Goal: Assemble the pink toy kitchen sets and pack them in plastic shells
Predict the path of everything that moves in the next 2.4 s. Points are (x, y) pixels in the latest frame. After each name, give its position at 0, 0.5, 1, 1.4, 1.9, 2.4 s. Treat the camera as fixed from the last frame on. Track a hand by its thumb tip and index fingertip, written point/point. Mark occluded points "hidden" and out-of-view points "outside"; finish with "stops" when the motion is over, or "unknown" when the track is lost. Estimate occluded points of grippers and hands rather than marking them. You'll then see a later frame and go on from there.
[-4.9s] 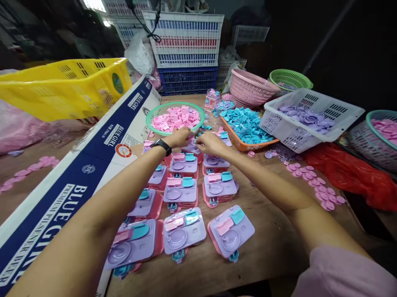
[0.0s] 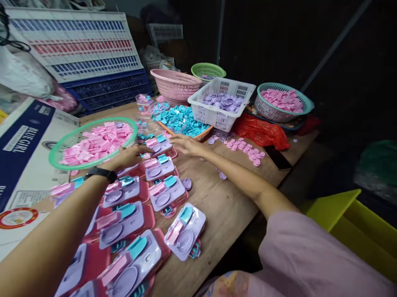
handful of pink plastic discs: (242, 146) (230, 145) (225, 143) (220, 144) (197, 152) (191, 154)
left hand: (138, 158)/(151, 154) (160, 164)/(169, 159) (163, 180)/(173, 176) (162, 180)/(173, 176) (180, 153)/(181, 148) (183, 155)/(183, 152)
right hand: (178, 147)/(171, 146) (226, 150)/(230, 140) (218, 142)/(221, 140) (214, 144)/(215, 142) (187, 140)/(188, 144) (181, 140)/(184, 146)

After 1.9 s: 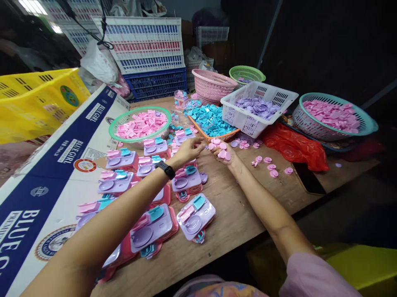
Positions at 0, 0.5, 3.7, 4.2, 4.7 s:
handful of pink plastic discs: (220, 149) (214, 150) hidden (183, 152) (170, 138)
left hand: (205, 146)/(206, 142) (206, 149)/(207, 146) (201, 162)/(193, 175) (184, 155)/(180, 157) (149, 128)/(141, 135)

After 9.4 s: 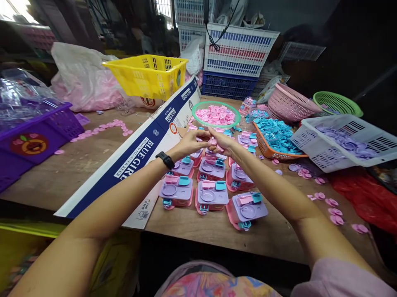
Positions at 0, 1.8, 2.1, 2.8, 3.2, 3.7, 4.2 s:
left hand: (214, 145)/(212, 140) (180, 156)/(196, 153) (181, 155)/(196, 155) (216, 149)/(211, 152) (224, 146)/(219, 144) (216, 151)/(223, 150) (210, 152)/(222, 154)

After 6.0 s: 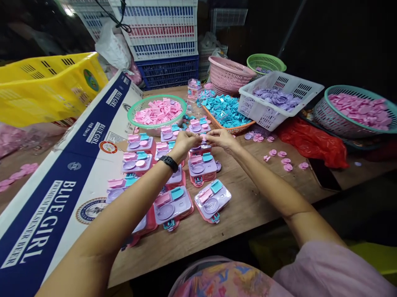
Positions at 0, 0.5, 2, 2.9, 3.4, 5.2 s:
handful of pink plastic discs: (285, 160) (285, 160) (272, 154) (212, 163) (147, 173) hidden
left hand: (205, 138)/(200, 142) (194, 148)/(207, 145) unknown
right hand: (201, 138)/(206, 138) (202, 144)/(207, 142) (264, 155)/(273, 147) (205, 146)/(209, 159) (128, 181)/(150, 177) unknown

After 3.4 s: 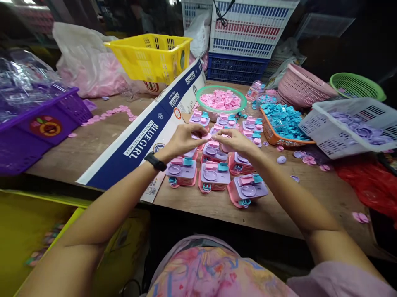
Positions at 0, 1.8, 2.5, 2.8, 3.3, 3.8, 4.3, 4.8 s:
handful of pink plastic discs: (218, 138) hidden (196, 165) (194, 171) hidden hidden hidden (211, 177)
small pink plastic disc: hidden hidden (191, 168) (183, 175) (183, 173) (185, 171) stops
left hand: (213, 141)/(209, 139) (196, 150)/(195, 147) (192, 172)/(192, 164) (185, 178)/(187, 170) (182, 176)/(187, 170) (178, 176)/(190, 170) (173, 179)/(189, 171) (194, 175)/(198, 167)

